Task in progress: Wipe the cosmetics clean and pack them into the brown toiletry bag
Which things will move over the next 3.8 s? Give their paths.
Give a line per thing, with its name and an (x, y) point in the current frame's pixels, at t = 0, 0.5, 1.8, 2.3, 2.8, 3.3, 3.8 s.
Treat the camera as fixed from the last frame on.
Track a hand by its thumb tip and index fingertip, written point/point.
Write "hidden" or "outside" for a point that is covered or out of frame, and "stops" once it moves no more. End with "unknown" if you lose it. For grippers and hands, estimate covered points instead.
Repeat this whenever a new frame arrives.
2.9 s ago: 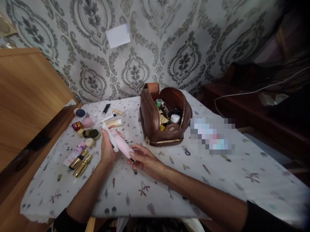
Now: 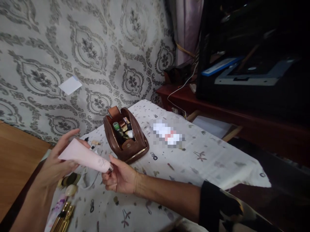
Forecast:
pale pink cosmetic tube: (86, 157) (93, 104) (114, 120) (115, 120) hidden hidden hidden
left hand: (82, 155)/(82, 132) (94, 97)/(84, 88) (114, 125)/(117, 120) (114, 124)/(116, 123) (117, 122)/(114, 125) (117, 120)/(116, 124) (114, 120)/(114, 125)
right hand: (108, 153)/(106, 169) (112, 154)/(99, 169) (120, 134)/(122, 133) stops

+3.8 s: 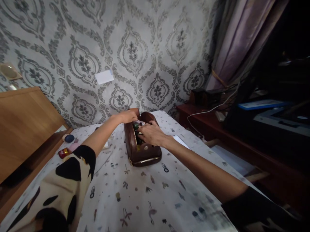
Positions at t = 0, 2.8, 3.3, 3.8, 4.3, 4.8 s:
left hand: (136, 119)/(134, 124) (124, 178)/(127, 180) (124, 178)/(127, 180) (117, 178)/(121, 178) (59, 179)/(63, 178) (64, 173)/(68, 172)

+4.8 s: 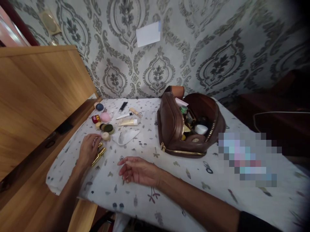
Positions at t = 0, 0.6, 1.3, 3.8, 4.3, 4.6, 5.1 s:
small black and gold jar: (103, 127) (103, 126) (103, 124) (106, 111) (112, 121) (115, 122) (115, 122)
left hand: (99, 138)/(101, 137) (103, 130)/(109, 126) (107, 128)/(104, 123) (111, 115)/(108, 114) (115, 122)/(110, 122) (108, 124)/(103, 127) (110, 134)/(105, 137)

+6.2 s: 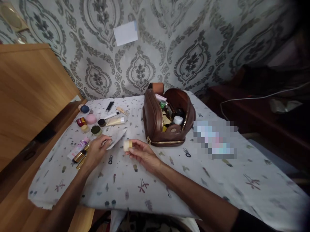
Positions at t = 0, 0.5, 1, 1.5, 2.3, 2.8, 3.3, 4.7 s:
white cleaning wipe: (116, 139) (126, 159) (122, 169) (126, 155) (120, 150) hidden hidden hidden
small cream jar with yellow-gold lid: (128, 146) (129, 151) (123, 157) (128, 147) (130, 153) (143, 143) (187, 106) hidden
left hand: (111, 140)/(112, 143) (130, 142)/(133, 141) (123, 137)/(132, 146) (130, 150)/(128, 142) (121, 149)/(122, 148) (133, 140)/(136, 128) (159, 135)/(164, 126) (154, 135)/(163, 126)
right hand: (128, 150)/(128, 143) (127, 159)/(125, 149) (126, 167)/(122, 152) (130, 150)/(128, 147) (131, 147)/(129, 152) (152, 145)/(144, 137) (188, 110)/(188, 100) (159, 122)/(158, 123)

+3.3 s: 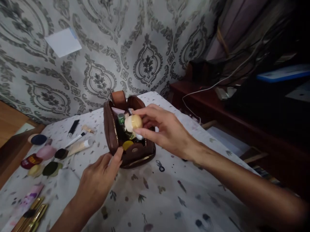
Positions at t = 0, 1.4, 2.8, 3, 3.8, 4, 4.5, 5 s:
left hand: (118, 161)/(122, 147) (116, 160)/(121, 148) (115, 162)/(123, 148) (116, 161)/(123, 147) (115, 161)/(123, 147) (112, 154)/(116, 142) (125, 130)/(116, 137) (119, 143)/(116, 142)
right hand: (134, 130)/(130, 118) (122, 140)/(123, 140) unknown

